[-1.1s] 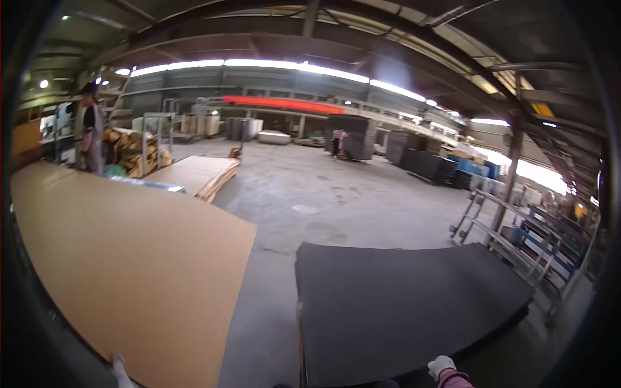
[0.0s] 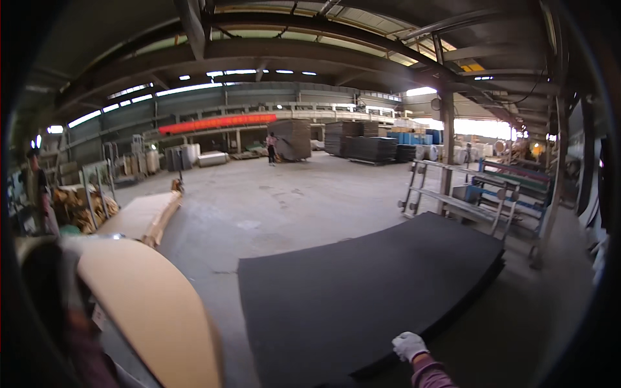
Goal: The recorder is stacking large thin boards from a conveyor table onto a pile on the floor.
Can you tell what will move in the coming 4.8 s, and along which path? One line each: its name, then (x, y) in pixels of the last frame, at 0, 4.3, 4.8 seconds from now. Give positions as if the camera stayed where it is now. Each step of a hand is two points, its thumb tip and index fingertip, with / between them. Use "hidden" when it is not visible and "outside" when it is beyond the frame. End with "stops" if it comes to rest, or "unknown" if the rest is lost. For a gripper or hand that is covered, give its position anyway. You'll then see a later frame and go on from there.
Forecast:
large flexible tan and black sheet: (150, 301) (484, 261) hidden
large flexible tan and black sheet: hidden (355, 166) (376, 306)
left hand: (65, 247)/(82, 236) (370, 387)/(375, 369) unknown
right hand: (395, 341)/(394, 346) (416, 336)/(409, 330) (409, 372)/(410, 382)

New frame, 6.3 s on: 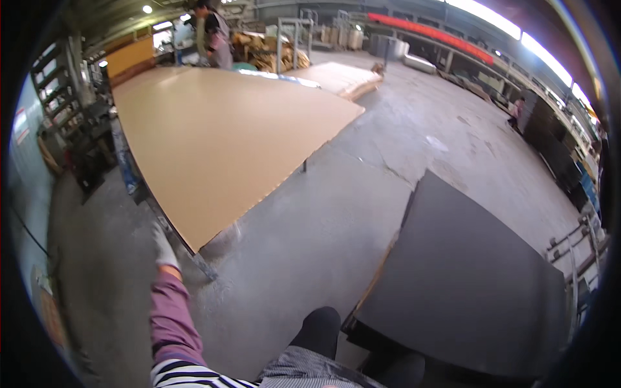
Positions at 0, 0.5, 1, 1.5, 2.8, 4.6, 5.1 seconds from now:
large flexible tan and black sheet: (213, 131) (263, 190) (273, 196) (295, 171) (482, 299) (453, 254) (453, 254)
large flexible tan and black sheet: hidden hidden hidden hidden (249, 80) (233, 150) (223, 164)
left hand: (170, 238)/(166, 226) (206, 244)/(204, 243) (233, 296)/(233, 296) (201, 111)/(211, 101) (237, 254)/(237, 256) (230, 276)/(231, 279) (247, 304)/(243, 297)
right hand: outside outside (471, 385)/(471, 386) (451, 368)/(448, 371) outside (464, 381)/(460, 385) unknown

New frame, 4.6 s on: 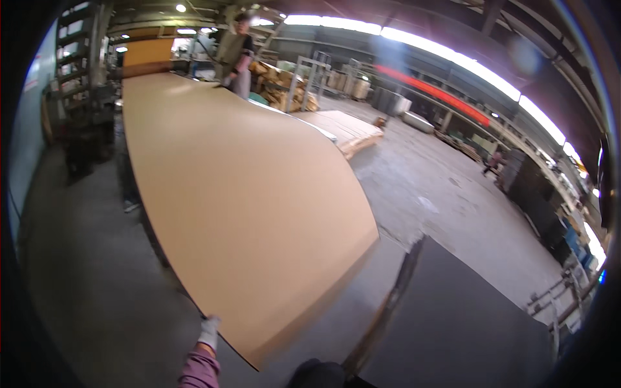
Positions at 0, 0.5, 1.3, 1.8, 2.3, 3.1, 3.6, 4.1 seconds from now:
large flexible tan and black sheet: (243, 189) (230, 202) (554, 263) (482, 367) (476, 355) (457, 335) stops
large flexible tan and black sheet: hidden hidden hidden (309, 135) (309, 135) (309, 135) (259, 200) (226, 219)
left hand: (216, 317)/(216, 319) (232, 349)/(226, 339) outside (273, 321)/(258, 294) (267, 319)/(257, 311) (281, 335)/(282, 345) (195, 253)/(196, 252) (205, 353)/(209, 351)

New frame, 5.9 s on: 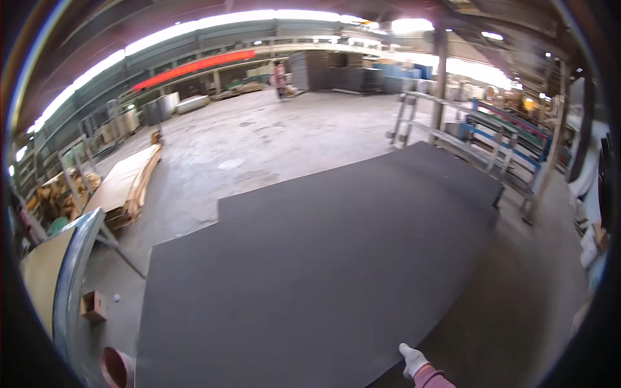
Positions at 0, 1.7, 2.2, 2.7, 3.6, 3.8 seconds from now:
large flexible tan and black sheet: (320, 272) (318, 246) (318, 246) (318, 246) hidden hidden
large flexible tan and black sheet: (42, 276) (92, 320) (90, 333) (100, 311) (358, 271) (329, 268)
right hand: (406, 341)/(407, 351) (382, 309)/(386, 313) unknown

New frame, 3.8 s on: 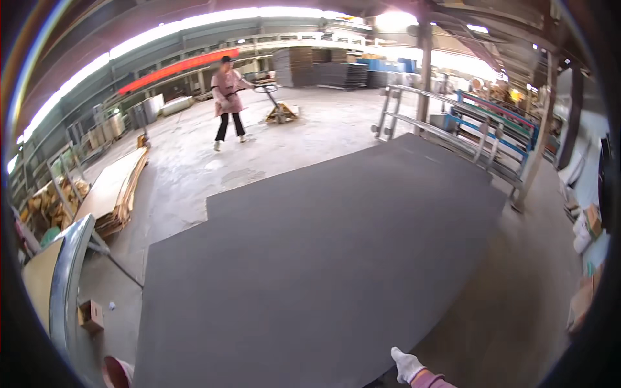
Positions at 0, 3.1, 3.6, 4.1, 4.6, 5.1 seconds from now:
large flexible tan and black sheet: (325, 262) (490, 199) hidden hidden hidden hidden
large flexible tan and black sheet: (41, 281) (285, 160) (383, 227) (359, 239) (335, 230) (298, 246)
right hand: (391, 352)/(392, 352) (443, 277)/(429, 263) (406, 333)/(404, 346) (411, 315)/(411, 322) (377, 304)/(377, 307) (395, 297)/(396, 304)

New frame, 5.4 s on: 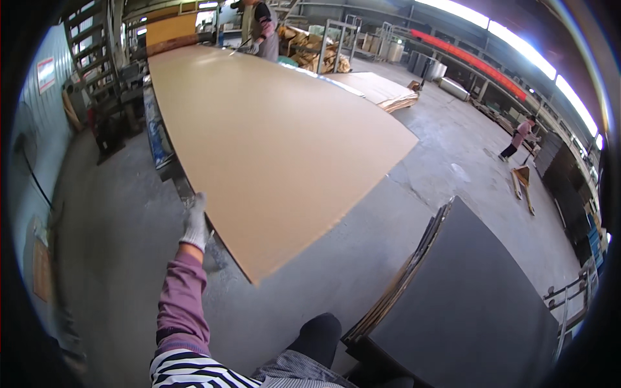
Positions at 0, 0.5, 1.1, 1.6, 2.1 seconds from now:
large flexible tan and black sheet: (267, 141) (276, 150) (375, 172) (539, 245) (508, 341)
left hand: (200, 197)/(211, 195) (248, 278)/(248, 277) (212, 200)/(218, 198) outside/(476, 379) (252, 264)/(243, 252)
right hand: outside outside outside outside/(513, 381) outside

